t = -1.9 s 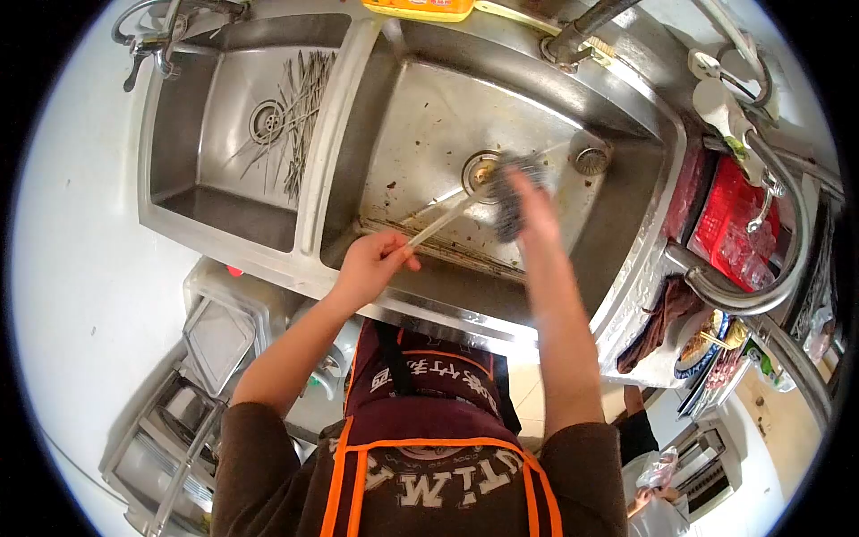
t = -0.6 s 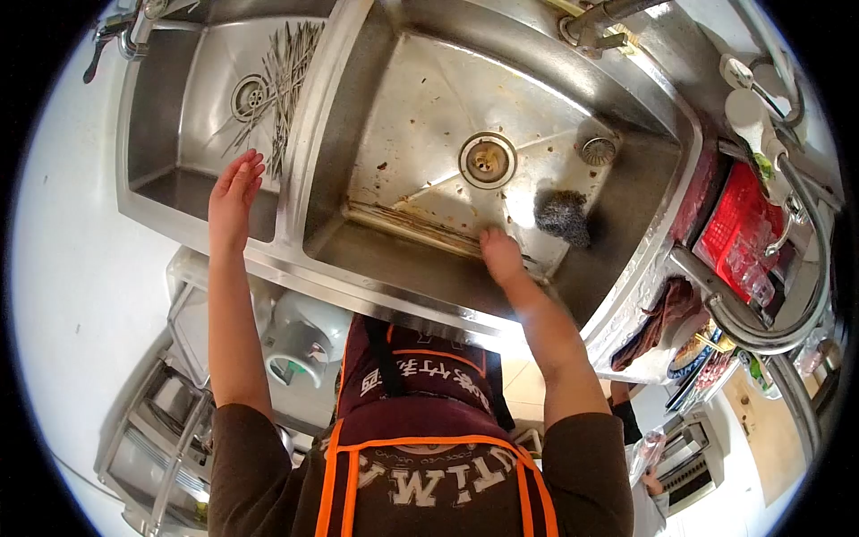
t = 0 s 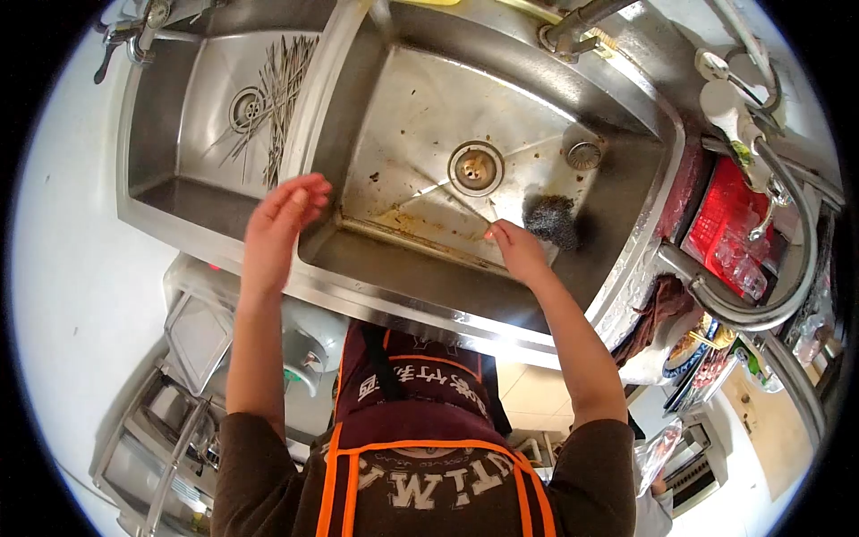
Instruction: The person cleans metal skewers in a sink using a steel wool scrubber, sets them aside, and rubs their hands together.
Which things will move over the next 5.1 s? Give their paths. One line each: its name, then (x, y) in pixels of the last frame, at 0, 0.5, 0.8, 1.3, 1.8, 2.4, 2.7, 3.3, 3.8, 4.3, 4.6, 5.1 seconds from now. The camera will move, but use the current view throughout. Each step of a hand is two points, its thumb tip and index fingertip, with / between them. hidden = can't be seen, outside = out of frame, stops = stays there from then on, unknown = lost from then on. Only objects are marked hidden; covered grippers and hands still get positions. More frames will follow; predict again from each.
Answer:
steel wool scrubber: (550, 220) (550, 220) (550, 220) (550, 220) (550, 220) (550, 220) (542, 217) (506, 210) (471, 230) (553, 186) (480, 227) (568, 171)
small bunch of metal skewers: (454, 197) (463, 152) (430, 173) (456, 139) (452, 157) (440, 135) (440, 125) (498, 164) (490, 173) (485, 189) (470, 190) (485, 184)
left hand: (302, 192)/(317, 178) (387, 227)/(403, 224) (361, 228)/(383, 220) (385, 217)/(407, 214) (406, 206)/(427, 225) (429, 154)/(442, 172) (432, 149)/(435, 157) (454, 228)/(451, 237) (445, 228)/(443, 240) (431, 246)/(433, 257) (428, 223)/(430, 238) (442, 244)/(451, 244)
right hand: (491, 231)/(494, 230) (449, 157)/(440, 163) (414, 188)/(404, 193) (449, 151)/(438, 152) (437, 172)/(425, 174) (474, 174)/(481, 164) (536, 236)/(551, 208) (496, 198)/(497, 189) (461, 221)/(452, 213) (559, 161)/(554, 176) (490, 210)/(476, 205) (576, 156)/(564, 156)

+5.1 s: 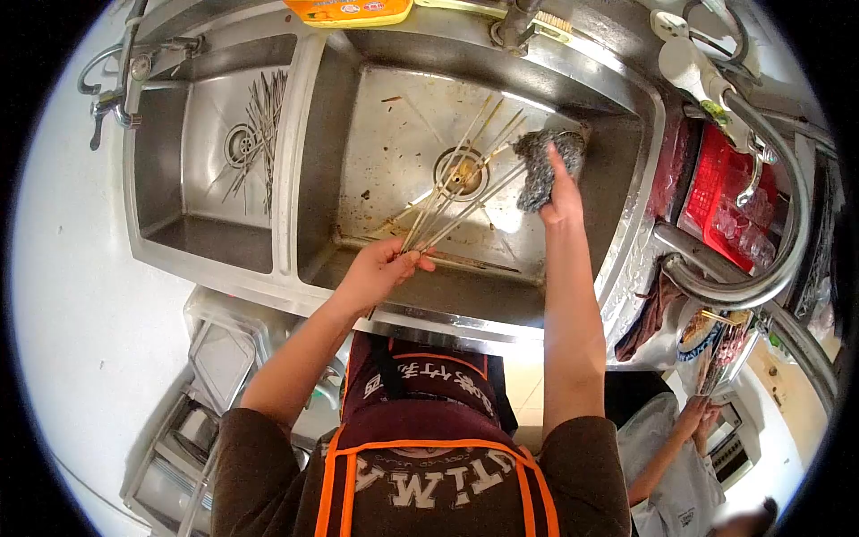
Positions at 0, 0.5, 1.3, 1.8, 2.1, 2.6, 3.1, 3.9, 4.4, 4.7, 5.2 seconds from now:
steel wool scrubber: (545, 164) (515, 166) (493, 240) (386, 235) (471, 189) (424, 239) (531, 152) (565, 165) (498, 234) (425, 223) (455, 210)
small bunch of metal skewers: (450, 192) (424, 185) (219, 153) (389, 146) (406, 173) (402, 174) (396, 193) (295, 172) (220, 153) (320, 131) (431, 201)
left hand: (420, 254)/(430, 252) (397, 252)/(407, 256) (229, 195)/(233, 194) (360, 232)/(363, 238) (384, 256)/(385, 262) (385, 251)/(388, 257) (380, 264)/(380, 272) (290, 241)/(296, 251) (224, 199)/(237, 192) (299, 227)/(314, 212) (377, 264)/(378, 268)
right hand: (549, 147)/(539, 149) (511, 145)/(530, 164) (482, 226)/(484, 221) (370, 230)/(378, 214) (455, 168)/(462, 165) (418, 219)/(420, 213) (530, 135)/(538, 145) (568, 149)/(571, 147) (491, 219)/(495, 213) (418, 214)/(420, 203) (437, 196)/(443, 187)

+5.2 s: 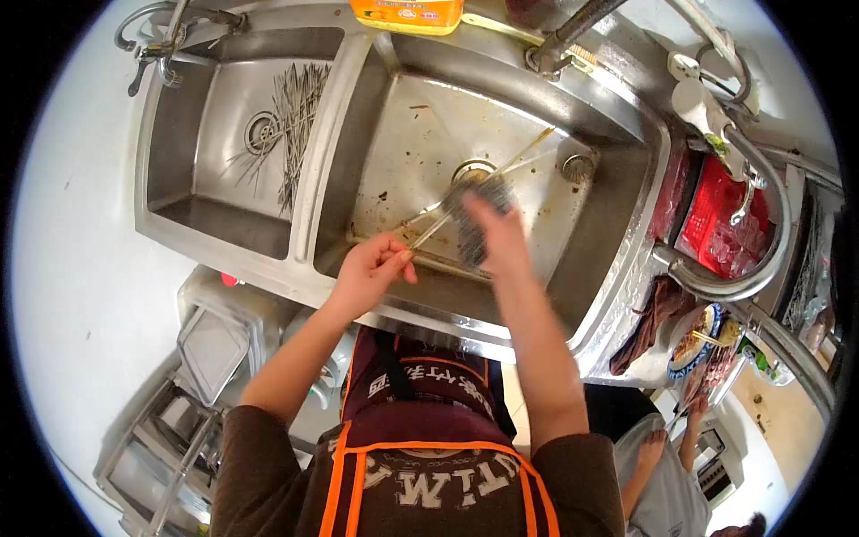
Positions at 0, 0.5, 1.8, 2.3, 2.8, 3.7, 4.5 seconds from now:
steel wool scrubber: (478, 215) (488, 207) (535, 185) (509, 204) (554, 219) stops
small bunch of metal skewers: (463, 201) (466, 203) (465, 211) (440, 219) (269, 150) hidden hidden
small bunch of metal skewers: hidden hidden (448, 263) (448, 263) (448, 263) (402, 235) (441, 194)
left hand: (406, 255)/(406, 260) (406, 261)/(404, 268) (401, 262)/(399, 265) (361, 256)/(360, 260) (270, 181)/(271, 181) (266, 185)/(272, 173) (451, 205)/(456, 204)
right hand: (468, 198)/(471, 192) (476, 188)/(483, 186) (546, 172)/(551, 174) (527, 180)/(522, 182) (487, 282)/(484, 276) (474, 265)/(474, 262) (495, 253)/(491, 245)

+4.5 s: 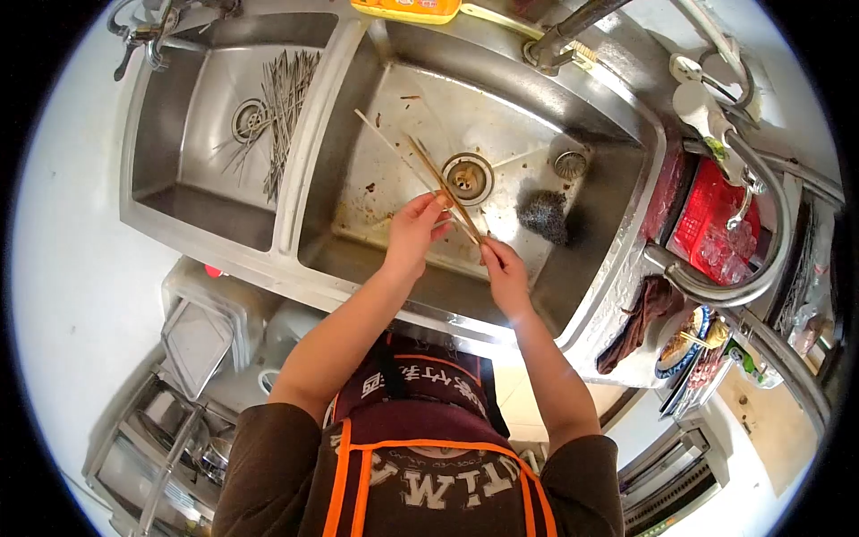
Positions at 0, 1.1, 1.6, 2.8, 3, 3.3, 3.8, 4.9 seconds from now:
steel wool scrubber: (544, 215) (544, 215) (544, 215) (544, 215) (534, 214) (467, 233) (571, 172) (455, 249)
small bunch of metal skewers: (438, 185) (530, 225) (541, 242) (530, 149) (510, 132) (540, 150) (517, 207) (536, 203)
left hand: (441, 198)/(445, 197) (445, 206)/(450, 198) (461, 222)/(469, 213) (436, 224)/(446, 226) (430, 218)/(436, 219) (443, 223)/(445, 230) (414, 261)/(414, 272) (425, 259)/(427, 262)
right hand: (485, 249)/(480, 240) (514, 234)/(511, 228) (505, 236)/(497, 236) (512, 209)/(529, 192) (525, 224)/(542, 205) (464, 224)/(457, 217) (579, 153)/(569, 157) (452, 232)/(447, 229)

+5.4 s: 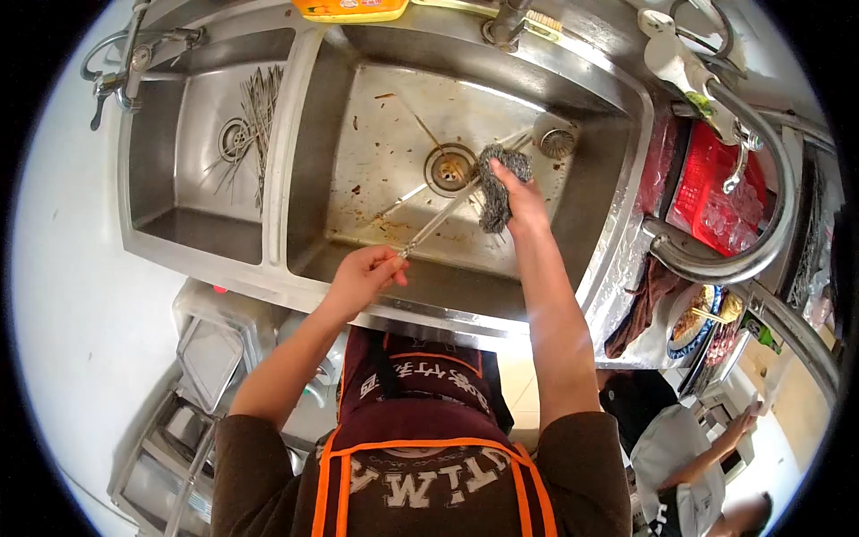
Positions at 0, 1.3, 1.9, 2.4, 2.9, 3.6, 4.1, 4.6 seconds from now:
steel wool scrubber: (501, 184) (532, 196) (528, 208) stops
large bundle of metal skewers: (259, 129) (259, 129) (259, 129) (262, 134) (254, 139) (158, 226) (423, 225) (548, 214)
small bunch of metal skewers: (454, 205) (219, 167) hidden hidden hidden hidden hidden hidden
chrome faucet lever: (737, 170) (737, 170) hidden hidden hidden hidden (749, 154) (774, 178)
left hand: (400, 260)/(406, 267) (224, 211)/(237, 213) (240, 138)/(226, 132) (289, 143)/(249, 131) (267, 146)/(258, 146) (177, 241)/(173, 243) (469, 213)/(465, 215) (557, 182)/(561, 181)
right hand: (491, 162)/(490, 164) (522, 207)/(546, 178) (513, 237)/(522, 214) (475, 243)/(477, 226) (480, 261)/(481, 246) (572, 291)/(574, 287) (734, 170)/(742, 169) (776, 210)/(783, 194)

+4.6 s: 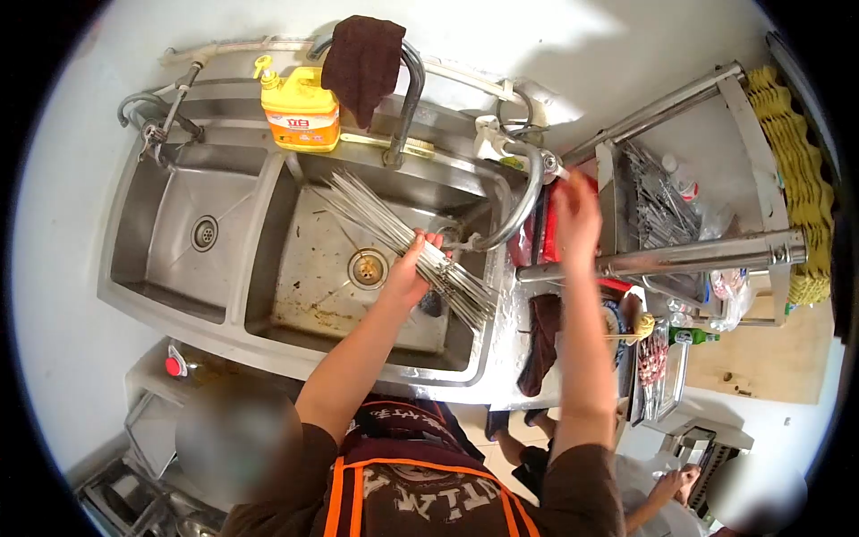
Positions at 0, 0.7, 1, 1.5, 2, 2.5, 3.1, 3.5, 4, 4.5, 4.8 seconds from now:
large bundle of metal skewers: (413, 251) (418, 247) (419, 235) (413, 229) (418, 239) (446, 254) (443, 240) (422, 230) (427, 241) (394, 231) (383, 234)
left hand: (419, 235)/(424, 236) (423, 236)/(435, 234) (425, 224)/(432, 229) (420, 220)/(420, 208) (428, 231)/(428, 215) (435, 225)/(440, 216) (434, 218)/(439, 204) (419, 215)/(431, 200) (417, 218)/(424, 211) (358, 197)/(364, 196) (354, 201)/(365, 210)
right hand: (563, 190)/(568, 178) (428, 245)/(426, 228) (464, 292)/(465, 267) (460, 275)/(463, 262) (472, 290)/(474, 265) (471, 303)/(465, 299) (475, 296)/(474, 273) (469, 289)/(468, 259) (477, 303)/(477, 263) (506, 251)/(486, 240) (482, 249)/(468, 240)

